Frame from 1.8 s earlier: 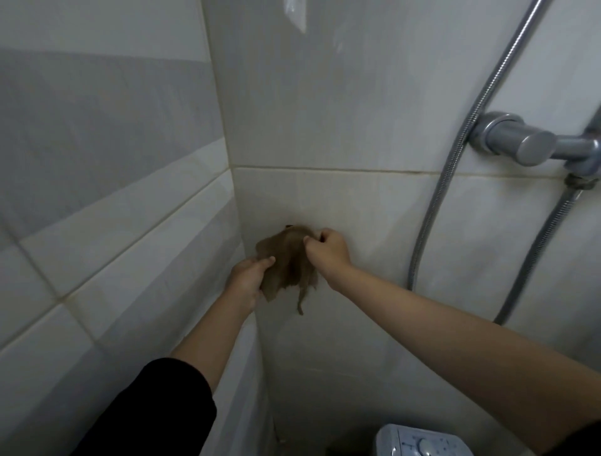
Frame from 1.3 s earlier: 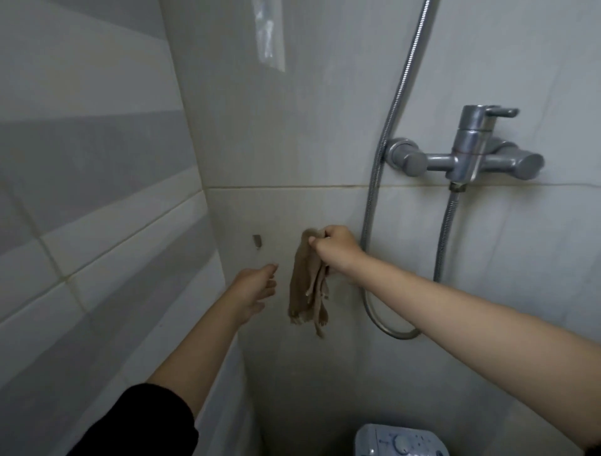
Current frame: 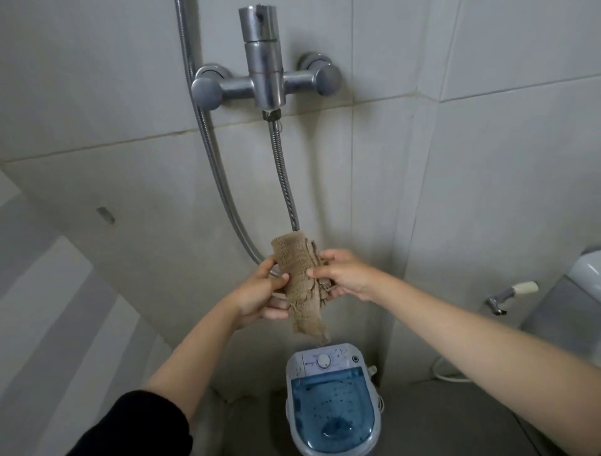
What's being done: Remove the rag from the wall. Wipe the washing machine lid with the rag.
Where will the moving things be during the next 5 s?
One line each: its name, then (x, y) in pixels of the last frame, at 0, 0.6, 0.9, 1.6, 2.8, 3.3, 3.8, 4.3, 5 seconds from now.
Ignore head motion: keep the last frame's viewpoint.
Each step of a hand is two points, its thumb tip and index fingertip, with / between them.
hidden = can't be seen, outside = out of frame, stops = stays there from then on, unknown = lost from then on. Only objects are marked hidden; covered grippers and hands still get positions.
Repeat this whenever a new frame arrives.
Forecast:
brown rag: (300, 282) (302, 333) (305, 341) (319, 374) (286, 394) (294, 431) outside (355, 455) (354, 357)
left hand: (290, 274)/(294, 258) (301, 324)/(308, 323) (306, 334)/(305, 328) (307, 385)/(299, 365) (301, 450)/(293, 391) (301, 454)/(288, 394) outside/(288, 393) outside/(295, 395) outside/(295, 396)
right hand: (306, 275)/(303, 266) (316, 325)/(301, 317) (309, 338)/(307, 332) (319, 371)/(319, 362) (297, 394)/(289, 388) (304, 433)/(290, 421) outside/(311, 451) (371, 453)/(348, 444) (362, 369)/(353, 350)

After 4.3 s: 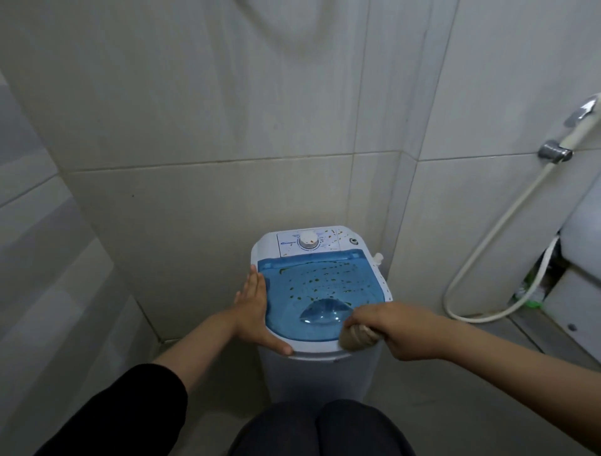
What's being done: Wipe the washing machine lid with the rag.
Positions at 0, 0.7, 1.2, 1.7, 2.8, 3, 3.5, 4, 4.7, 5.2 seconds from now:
brown rag: (358, 337) (353, 235) (374, 267) (381, 310) (335, 232) (324, 223) (331, 247) (322, 219) (315, 243) (308, 228)
right hand: (385, 331)/(345, 322) (364, 249)/(351, 229) (385, 280)/(369, 262) (400, 329)/(380, 303) (349, 248)/(341, 237) (333, 232)/(325, 217) (349, 252)/(323, 237) (341, 222)/(326, 222) (335, 244)/(308, 240) (318, 229)/(313, 227)

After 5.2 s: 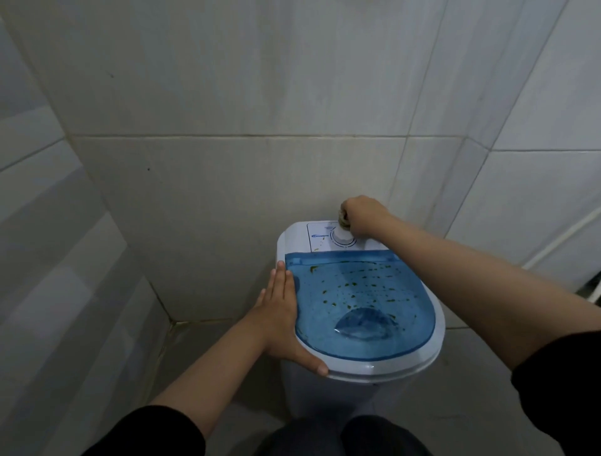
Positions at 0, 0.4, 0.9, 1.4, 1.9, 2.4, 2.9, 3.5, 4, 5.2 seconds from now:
brown rag: (345, 220) (302, 232) (314, 256) (363, 256) (386, 258) (405, 304) (403, 327) (364, 259) (384, 316) (312, 301)
right hand: (356, 222)/(349, 219) (313, 230)/(302, 226) (332, 257)/(306, 247) (384, 260)/(354, 249) (404, 268)/(379, 249) (422, 314)/(395, 286) (427, 335)/(414, 333) (385, 267)/(368, 260) (405, 323)/(380, 304) (328, 301)/(303, 285)

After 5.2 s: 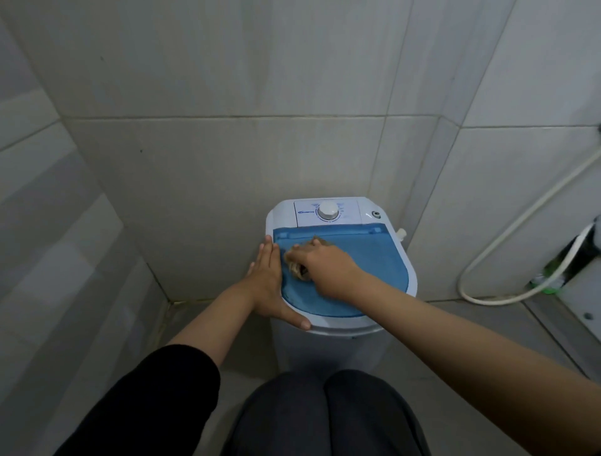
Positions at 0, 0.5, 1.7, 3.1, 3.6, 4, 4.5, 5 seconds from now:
brown rag: (298, 269) (315, 293) (303, 291) (331, 257) (327, 295) (331, 293) (334, 298) (336, 302)
left hand: (310, 327)/(276, 240) (311, 327)/(275, 239) (311, 327)/(265, 247) (324, 326)/(285, 239) stops
right hand: (312, 268)/(289, 255) (329, 290)/(297, 287) (311, 301)/(281, 291) (333, 272)/(324, 247) (340, 297)/(319, 280) (345, 295)/(324, 285) (354, 278)/(357, 278) (342, 317)/(317, 302)

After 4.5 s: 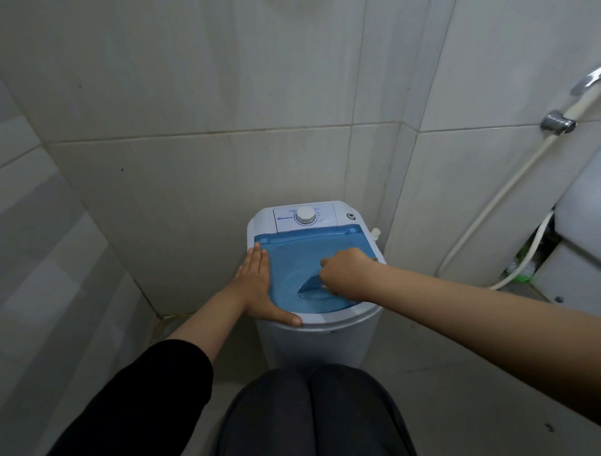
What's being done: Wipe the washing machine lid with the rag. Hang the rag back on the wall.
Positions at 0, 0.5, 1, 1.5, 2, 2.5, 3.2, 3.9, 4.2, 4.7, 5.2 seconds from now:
brown rag: (312, 296) (315, 300) (349, 301) (384, 262) (367, 252) (341, 235) (286, 193) (200, 24) outside outside outside
left hand: (303, 322)/(266, 246) (302, 323)/(265, 244) (300, 323)/(266, 245) (301, 322)/(266, 243) (342, 264)/(321, 247) (334, 225)/(326, 234) (308, 160)/(308, 162) (170, 1)/outside outside outside outside
right hand: (330, 276)/(334, 276) (321, 313)/(297, 301) (361, 295)/(326, 292) (405, 264)/(386, 260) (370, 248)/(357, 234) (359, 220)/(345, 213) (309, 174)/(301, 157) outside/(221, 9) outside outside outside

